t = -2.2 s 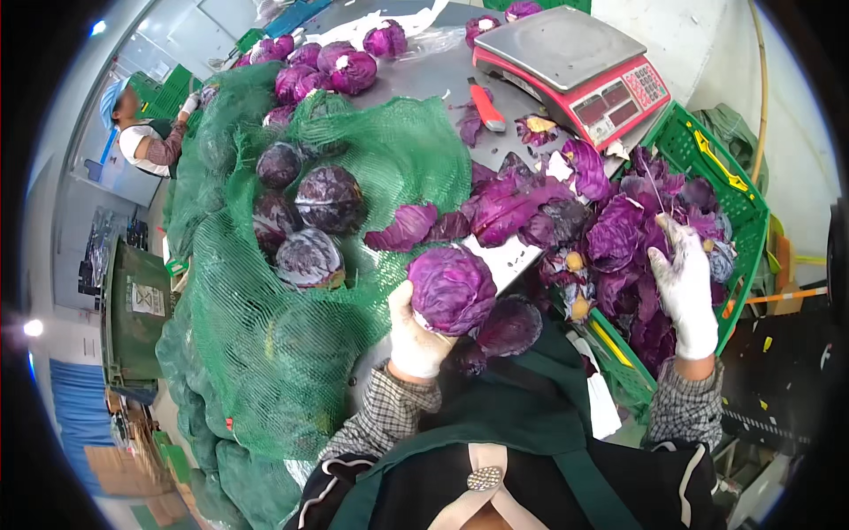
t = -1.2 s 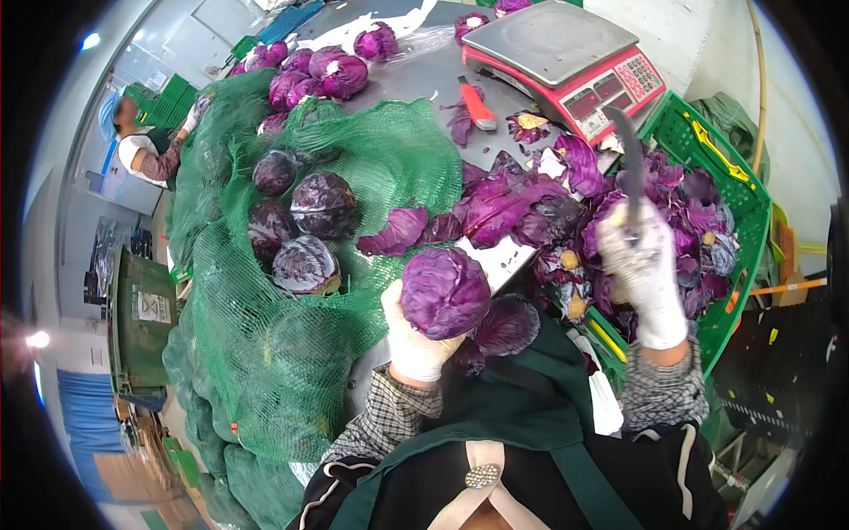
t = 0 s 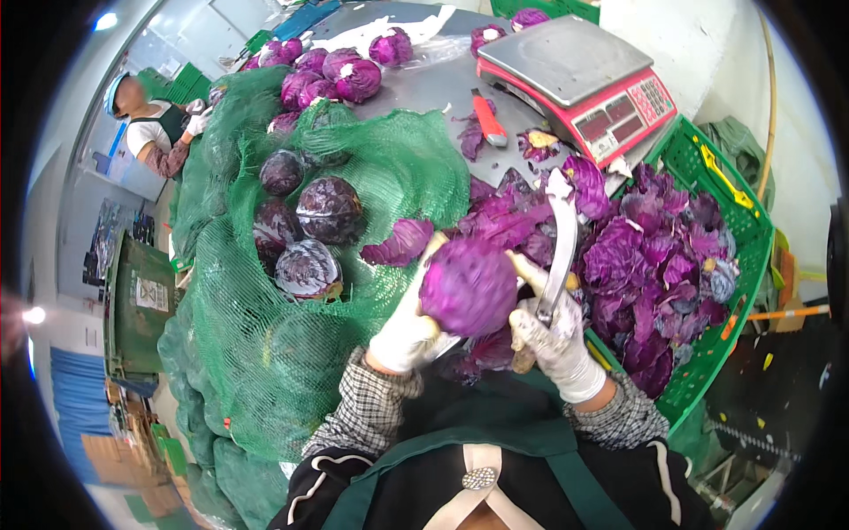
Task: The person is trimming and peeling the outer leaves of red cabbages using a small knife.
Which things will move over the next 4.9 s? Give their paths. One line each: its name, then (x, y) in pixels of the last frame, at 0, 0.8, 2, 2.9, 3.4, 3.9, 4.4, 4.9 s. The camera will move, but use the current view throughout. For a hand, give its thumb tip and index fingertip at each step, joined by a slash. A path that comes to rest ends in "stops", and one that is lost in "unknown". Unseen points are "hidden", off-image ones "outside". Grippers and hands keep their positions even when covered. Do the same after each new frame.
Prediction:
bright purple cabbage: (468, 286) (478, 278) (472, 236) (453, 16) (485, 16) (487, 24) stops
small curved knife: (558, 265) (497, 290) (545, 216) (532, 222) (545, 249) (545, 238) (550, 201) (491, 240)
left hand: (441, 328)/(450, 237) (497, 310)/(443, 235) (477, 250)/(447, 198) (459, 12)/(433, 18) (497, 13)/(463, 14) (484, 10)/(477, 15) (324, 108)/(308, 110) (335, 195)/(300, 203)
right hand: (510, 321)/(512, 266) (519, 313)/(515, 263) (532, 229)/(527, 219) (524, 249)/(520, 237) (530, 264)/(526, 251) (529, 261)/(525, 245) (538, 229)/(532, 222) (478, 242)/(478, 218)

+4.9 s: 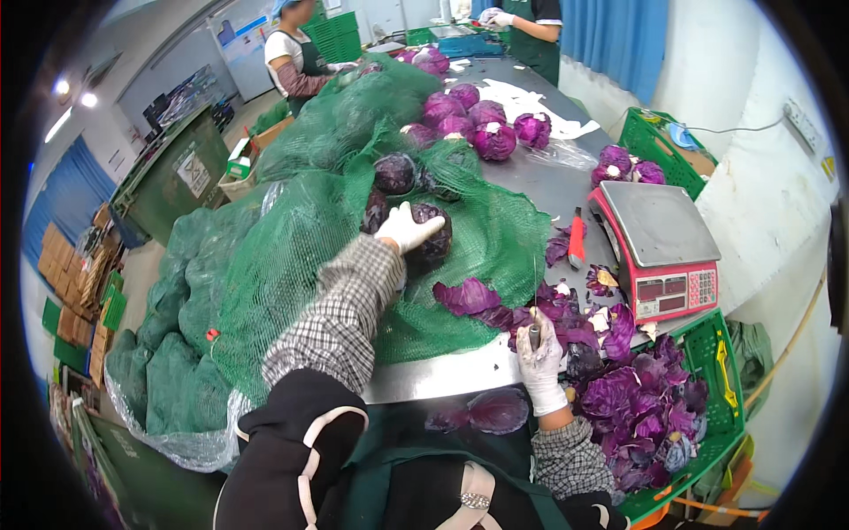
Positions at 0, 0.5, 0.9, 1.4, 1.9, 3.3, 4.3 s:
red cabbage with dark outer leaves: (423, 233) (504, 273) (493, 288) (513, 342) (517, 344) (527, 347) (469, 333)
small curved knife: (535, 333) (563, 315) (530, 295) (549, 350) (531, 348) (562, 339) (704, 375)
left hand: (442, 222)/(405, 207) (500, 302)/(499, 233) (489, 316)/(471, 248) (519, 349)/(507, 300) (515, 355)/(509, 301) (522, 382)/(525, 311) (469, 345)/(463, 303)
right hand: (525, 329)/(536, 312) (537, 345)/(545, 331) (509, 313)/(518, 293) (542, 382)/(551, 362) (536, 387)/(541, 380) (565, 365)/(558, 345) (684, 384)/(676, 383)

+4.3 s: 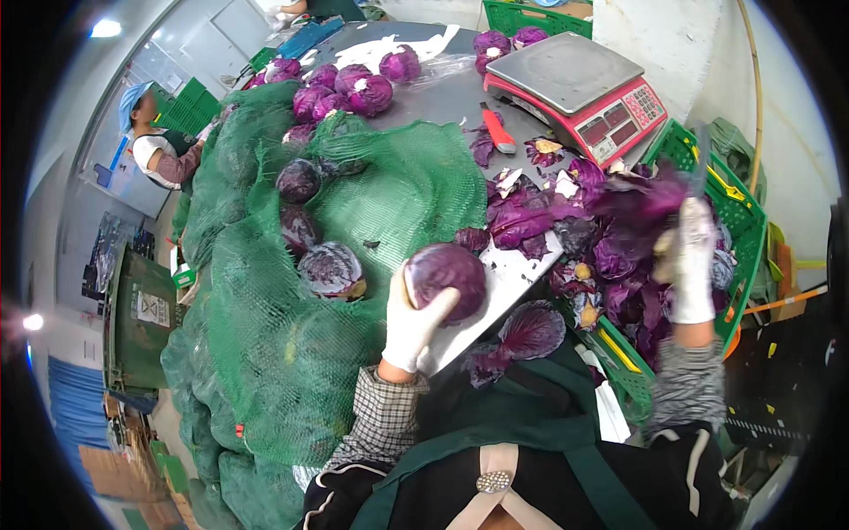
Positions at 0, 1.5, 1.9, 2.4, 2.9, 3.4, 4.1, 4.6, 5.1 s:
red cabbage with dark outer leaves: (444, 281) (519, 275) (471, 288) (481, 291) (448, 276) (472, 269) (463, 253) (497, 284) (515, 282)
small curved knife: (698, 179) (561, 194) (571, 202) (540, 229) (580, 236) (497, 235) (593, 278) (534, 239) (543, 239)
left hand: (453, 292)/(422, 257) (536, 298)/(504, 243) (475, 321)/(428, 268) (479, 327)/(446, 257) (436, 297)/(418, 258) (466, 291)/(439, 240) (435, 259)/(445, 247) (469, 311)/(467, 239) (529, 318)/(481, 239)
right hand: (684, 199)/(675, 202) (575, 227)/(572, 217) (572, 230)/(566, 233) (528, 267)/(530, 250) (574, 255)/(570, 251) (495, 287)/(495, 249) (588, 291)/(595, 284) (521, 284)/(531, 254) (542, 283)/(548, 257)

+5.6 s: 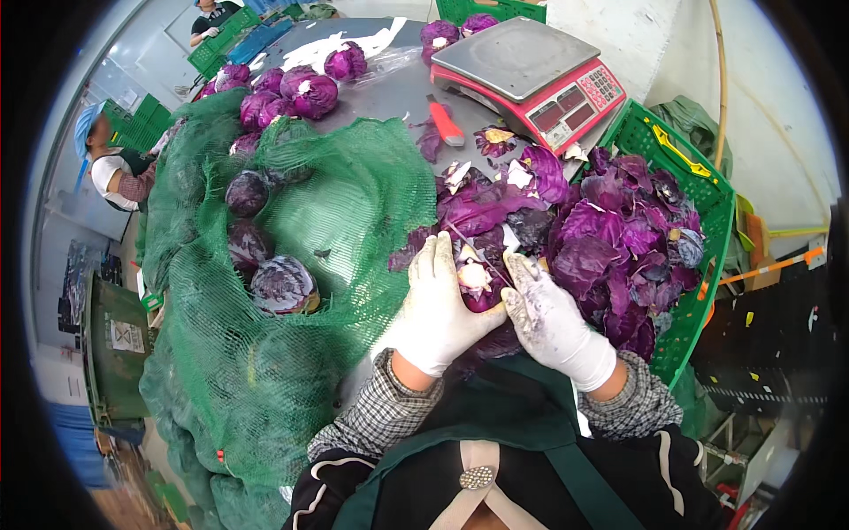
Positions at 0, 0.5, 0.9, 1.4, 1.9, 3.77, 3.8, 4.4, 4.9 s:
red cabbage with dark outer leaves: (475, 281) (489, 282) (488, 282) (453, 273) (459, 275) (428, 274) (433, 276) (475, 270) (490, 256)
small curved knife: (486, 260) (508, 233) (490, 229) (537, 200) (488, 215) (662, 180) (622, 190) (480, 250) (484, 211)
left hand: (496, 299)/(440, 235) (509, 300)/(453, 236) (506, 302)/(456, 236) (469, 299)/(412, 240) (467, 303)/(420, 234) (434, 309)/(393, 235) (443, 318)/(402, 231) (497, 289)/(451, 229) (510, 274)/(472, 215)
right hand: (507, 297)/(512, 256) (518, 273)/(512, 254) (511, 274)/(514, 251) (516, 247)/(523, 238) (507, 241)/(503, 228) (642, 199)/(644, 176) (621, 207)/(612, 180) (504, 283)/(510, 237) (509, 243)/(514, 216)

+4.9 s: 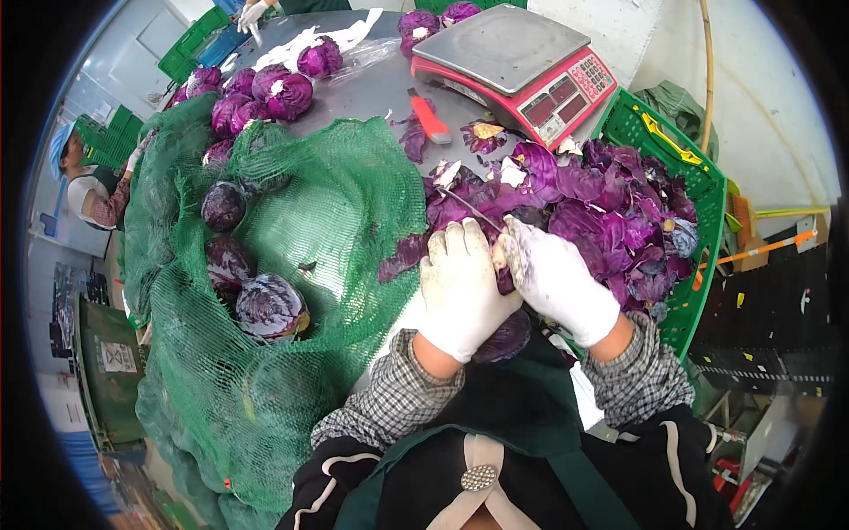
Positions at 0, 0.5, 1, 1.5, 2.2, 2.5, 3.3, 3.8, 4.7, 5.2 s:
red cabbage with dark outer leaves: (488, 262) (491, 239) (477, 239) (444, 294) (439, 290) (421, 282) (409, 295) (405, 290) (431, 297) (428, 325)
small curved knife: (480, 215) (464, 198) (447, 190) (495, 178) (447, 253) (599, 172) (438, 267) (440, 255) (465, 252) (520, 188)
left hand: (509, 279)/(468, 220) (508, 263)/(466, 216) (501, 266)/(454, 213) (453, 334)/(398, 264) (451, 337)/(415, 249) (438, 324)/(390, 245) (431, 320)/(376, 261) (405, 281)/(371, 258) (448, 307)/(399, 270) (440, 360)/(409, 315)
right hand: (508, 247)/(511, 219) (489, 218)/(489, 214) (478, 210)/(477, 209) (523, 206)/(519, 210) (480, 296)/(464, 272) (574, 214)/(582, 195) (453, 308)/(438, 275) (434, 306)/(439, 281) (463, 305)/(462, 271) (515, 223)/(520, 208)

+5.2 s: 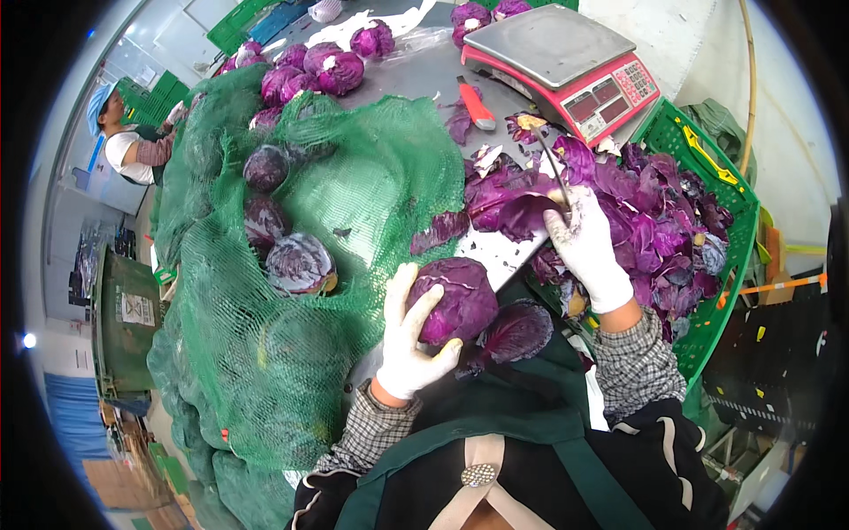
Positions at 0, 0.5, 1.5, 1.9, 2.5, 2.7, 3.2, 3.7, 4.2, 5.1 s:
red cabbage with dark outer leaves: (452, 299) (438, 289) (412, 279) (406, 282) (437, 284) (436, 286) (416, 269) (400, 123) (520, 30) (531, 19)
small curved knife: (557, 179) (472, 293) (564, 221) (590, 284) (450, 254) (509, 215) (497, 265) (519, 207) (507, 225) (643, 229)
large dark cabbage leaf: (517, 331) (517, 331) (517, 331) (576, 313) (548, 230) stops
left hand: (459, 337)/(436, 286) (441, 307)/(405, 259) (416, 299)/(380, 246) (360, 296)/(383, 253) (451, 303)/(408, 243) (442, 307)/(400, 248) (369, 266)/(406, 234) (346, 122)/(389, 102) (527, 23)/(484, 7) (539, 17)/outside
right hand: (549, 213)/(555, 198) (479, 313)/(484, 303) (543, 269)/(554, 230) (597, 295)/(596, 280) (471, 277)/(471, 263) (491, 247)/(488, 237) (500, 284)/(493, 256) (507, 224)/(498, 213) (496, 252)/(487, 236) (637, 224)/(636, 233)

